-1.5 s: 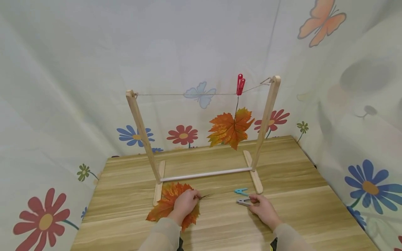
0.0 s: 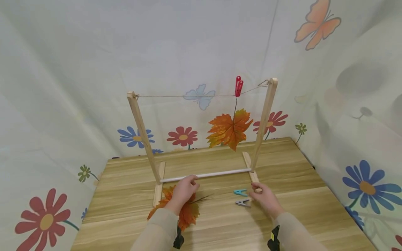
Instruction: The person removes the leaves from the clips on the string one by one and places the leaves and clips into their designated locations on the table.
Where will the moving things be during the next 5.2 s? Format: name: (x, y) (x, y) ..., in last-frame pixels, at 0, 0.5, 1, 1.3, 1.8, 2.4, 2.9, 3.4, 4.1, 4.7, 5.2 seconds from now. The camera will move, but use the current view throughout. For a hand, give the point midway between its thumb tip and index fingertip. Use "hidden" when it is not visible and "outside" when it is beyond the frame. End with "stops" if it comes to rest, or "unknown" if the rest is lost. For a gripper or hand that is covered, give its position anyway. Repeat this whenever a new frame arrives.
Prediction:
left hand: (196, 180) (196, 173) (196, 167) (195, 164) (194, 157) (193, 148) (194, 139) (194, 131) (199, 124) (197, 118) (203, 114)
right hand: (245, 186) (247, 178) (247, 172) (249, 169) (251, 161) (254, 150) (256, 141) (257, 135) (255, 128) (253, 121) (252, 112)

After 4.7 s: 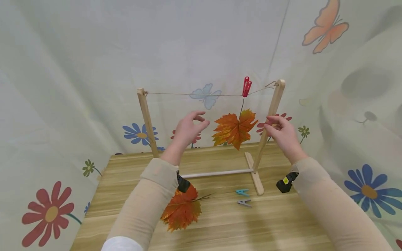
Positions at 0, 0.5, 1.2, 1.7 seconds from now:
left hand: (204, 117) (209, 113) (222, 108) (231, 108)
right hand: (259, 121) (258, 112) (255, 99) (252, 92)

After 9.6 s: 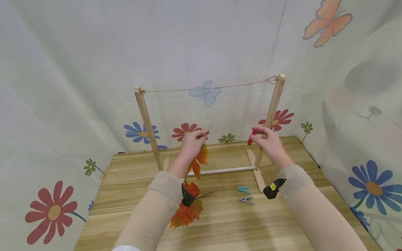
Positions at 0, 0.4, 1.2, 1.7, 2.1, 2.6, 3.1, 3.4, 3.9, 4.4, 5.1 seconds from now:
yellow-orange maple leaf: (199, 158) (195, 162) (181, 168) (180, 180) (174, 183) (173, 187) (174, 195) (175, 197) (177, 202) (176, 202) (174, 202)
red clothespin: (252, 137) (252, 141) (249, 154) (249, 162) (248, 171) (246, 181) (246, 188) (246, 192) (246, 199) (247, 202) (248, 204)
left hand: (204, 133) (203, 137) (201, 151) (196, 157) (191, 162) (191, 171) (192, 180) (192, 182) (192, 185) (193, 187) (195, 191)
right hand: (245, 132) (246, 137) (247, 152) (247, 161) (245, 169) (243, 178) (243, 185) (243, 190) (243, 195) (244, 198) (247, 202)

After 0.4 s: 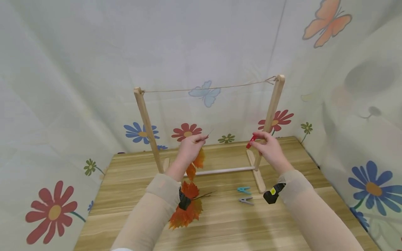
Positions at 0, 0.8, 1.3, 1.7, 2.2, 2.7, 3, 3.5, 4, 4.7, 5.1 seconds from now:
yellow-orange maple leaf: (194, 162) (181, 168) (180, 180) (174, 183) (173, 187) (174, 195) (174, 198) (177, 202) stops
red clothespin: (251, 142) (248, 154) (248, 163) (248, 171) (246, 182) (245, 189) (245, 193) (246, 199) (247, 203) (248, 204) (248, 206)
left hand: (203, 138) (200, 152) (195, 157) (191, 163) (191, 171) (192, 180) (192, 183) (192, 186) (192, 187) (194, 191) (195, 189)
right hand: (246, 137) (246, 153) (246, 161) (244, 169) (243, 179) (243, 185) (243, 190) (243, 195) (244, 199) (247, 202) (247, 205)

